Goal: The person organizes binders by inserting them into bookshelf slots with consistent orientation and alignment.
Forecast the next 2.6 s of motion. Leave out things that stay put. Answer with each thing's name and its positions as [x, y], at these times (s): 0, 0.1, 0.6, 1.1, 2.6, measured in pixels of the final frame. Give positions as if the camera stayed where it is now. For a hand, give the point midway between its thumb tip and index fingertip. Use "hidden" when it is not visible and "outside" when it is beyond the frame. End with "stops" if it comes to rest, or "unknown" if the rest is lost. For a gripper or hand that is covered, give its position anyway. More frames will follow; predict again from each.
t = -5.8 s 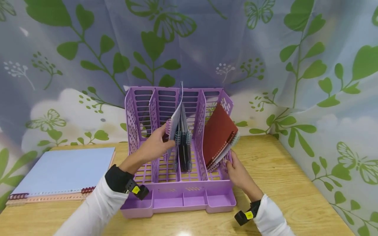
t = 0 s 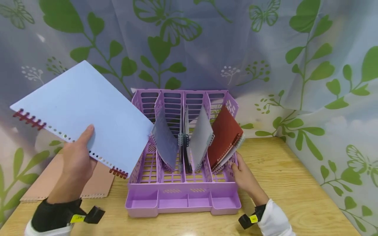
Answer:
light blue notebook with red rings: hidden [91, 115] [131, 107] [152, 122] [150, 131]

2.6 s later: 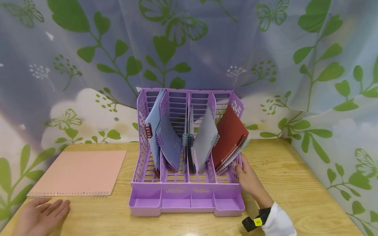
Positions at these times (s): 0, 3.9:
pink spiral notebook: [81, 172] [98, 110]
left hand: [58, 196] [115, 117]

